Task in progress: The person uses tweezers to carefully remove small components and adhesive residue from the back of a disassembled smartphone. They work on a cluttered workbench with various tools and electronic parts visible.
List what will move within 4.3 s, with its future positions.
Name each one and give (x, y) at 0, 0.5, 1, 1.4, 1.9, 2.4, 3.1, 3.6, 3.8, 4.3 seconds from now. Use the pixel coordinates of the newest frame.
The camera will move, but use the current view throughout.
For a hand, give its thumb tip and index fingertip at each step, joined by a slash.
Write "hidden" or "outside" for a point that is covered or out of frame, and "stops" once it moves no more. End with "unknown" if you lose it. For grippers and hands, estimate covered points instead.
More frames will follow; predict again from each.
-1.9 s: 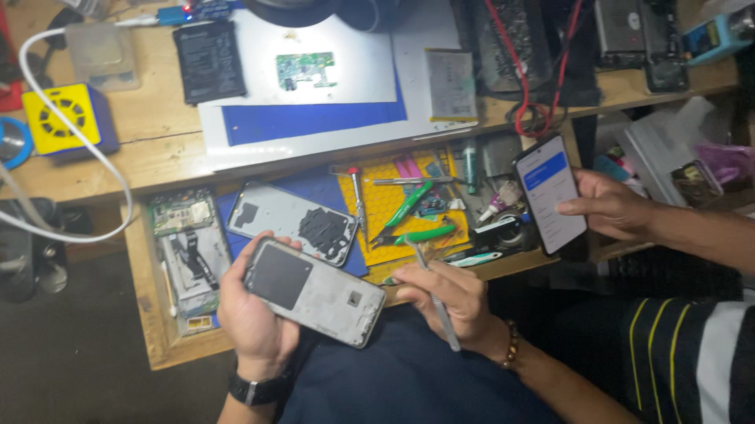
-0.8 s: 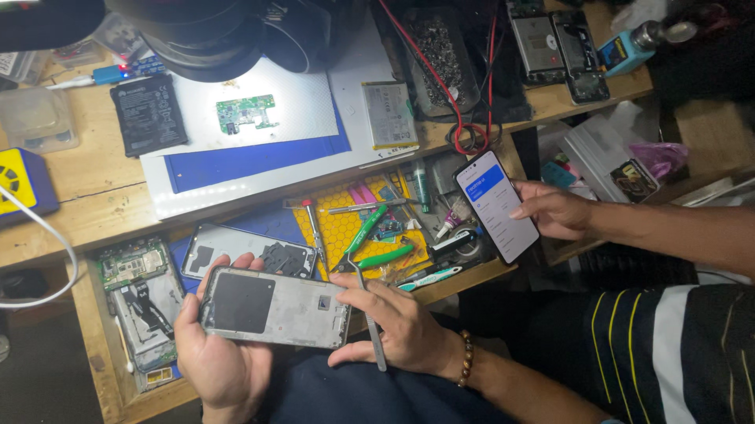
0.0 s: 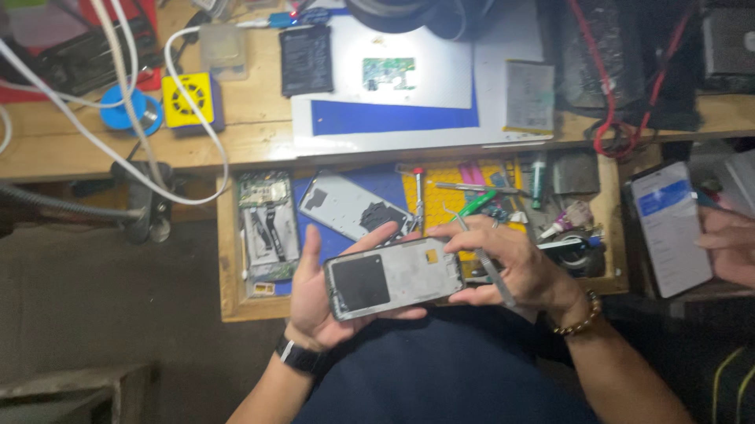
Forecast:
gray smartphone frame with black patch: (394, 278) (399, 285) (383, 263) (370, 219) (356, 190) stops
metal tweezers: (488, 266) (475, 230) (481, 235) (471, 180) (416, 148) (390, 141) (381, 176) (387, 155) (385, 158) (375, 166)
left hand: (301, 226)/(396, 225) (363, 261)/(413, 237) (344, 239)/(384, 220) (332, 209)/(365, 181) (322, 177)/(354, 147) (318, 177)/(339, 143) (320, 182)/(337, 148) stops
right hand: (457, 300)/(448, 246) (455, 269)/(428, 217) (449, 225)/(438, 209) (437, 165)/(434, 161) (384, 136)/(383, 127) (364, 135)/(363, 128) (354, 160)/(352, 159) (361, 146)/(360, 142) (358, 148)/(359, 143) (355, 161)/(352, 148)

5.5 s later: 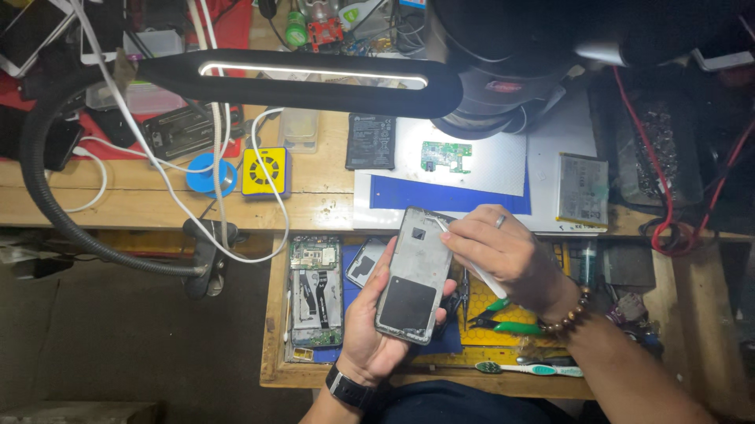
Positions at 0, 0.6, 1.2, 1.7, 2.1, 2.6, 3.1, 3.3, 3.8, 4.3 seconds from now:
metal tweezers: (472, 261) (497, 261) (449, 258) (442, 296) (440, 307) (469, 221) (507, 252) (513, 247) (480, 265) (456, 253)
right hand: (453, 258)/(448, 238) (468, 255)/(470, 244) (426, 247)/(428, 240) (423, 286)/(423, 277) (420, 298)/(418, 291) (442, 225)/(440, 221) (478, 242)/(477, 238) (482, 242)/(481, 236) (454, 254)/(455, 249) (436, 242)/(437, 234)

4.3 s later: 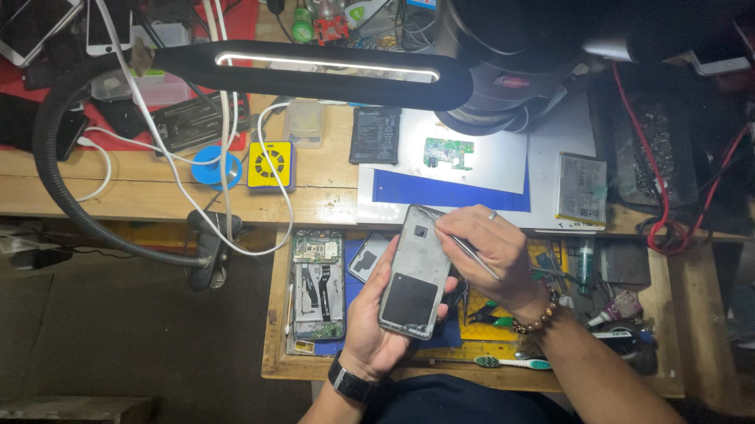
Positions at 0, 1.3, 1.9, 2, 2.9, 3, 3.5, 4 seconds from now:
metal tweezers: (461, 245) (483, 253) (503, 279) (499, 289) (490, 334) (489, 343) (479, 383) (475, 395)
right hand: (441, 234)/(443, 226) (459, 243)/(458, 231) (483, 267)/(487, 260) (481, 278)/(486, 268) (473, 318)/(476, 306) (470, 325)/(473, 314) (458, 363)/(460, 350) (451, 378)/(454, 366)

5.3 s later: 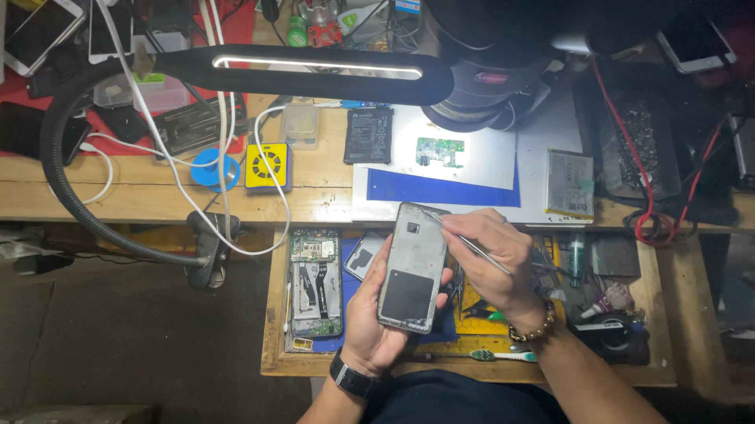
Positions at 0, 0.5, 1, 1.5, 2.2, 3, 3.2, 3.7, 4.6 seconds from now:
gray smartphone frame with black patch: (414, 267) (415, 266) (416, 267) (414, 266) (414, 266) (416, 267) (416, 268) (411, 271) (427, 300)
metal tweezers: (470, 244) (505, 246) (482, 267) (478, 263) (443, 254) (465, 258) (482, 264) hidden hidden
white and teal toothbrush: (517, 356) (517, 356) (517, 356) (517, 356) (517, 356) (517, 356) (517, 356) (517, 356) (550, 384)
left hand: (379, 259)/(399, 231) (378, 260)/(396, 230) (380, 261)/(397, 232) (379, 261)/(396, 232) (377, 260)/(395, 233) (380, 263)/(396, 233) (381, 261)/(398, 232) (375, 267)/(390, 235) (391, 289)/(413, 256)
right hand: (446, 234)/(447, 224) (479, 237)/(476, 224) (465, 255)/(458, 236) (454, 252)/(451, 233) (425, 250)/(419, 229) (444, 255)/(440, 231) (456, 248)/(450, 229) (543, 351)/(554, 345) (538, 386)/(542, 367)

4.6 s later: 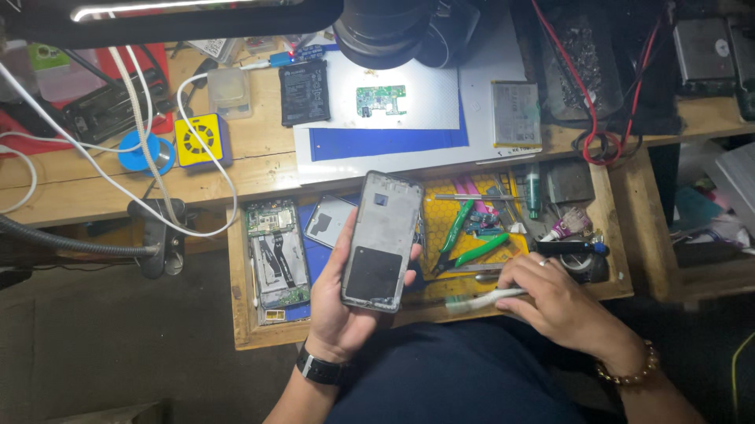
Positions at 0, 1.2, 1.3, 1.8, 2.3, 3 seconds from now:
gray smartphone frame with black patch: (382, 241) (447, 275) (444, 274) (443, 274) (450, 278) (446, 271)
white and teal toothbrush: (498, 296) (527, 213) (505, 240) (504, 247) (505, 234) (510, 233)
left hand: (343, 235)/(364, 201) (419, 252)/(441, 231) (417, 253)/(438, 232) (415, 252)/(438, 232) (420, 254)/(445, 234) (415, 246)/(441, 225)
right hand: (501, 306)/(504, 289) (531, 222)/(528, 208) (519, 243)/(520, 225) (534, 247)/(529, 240) (522, 245)/(522, 228) (505, 246)/(505, 242)

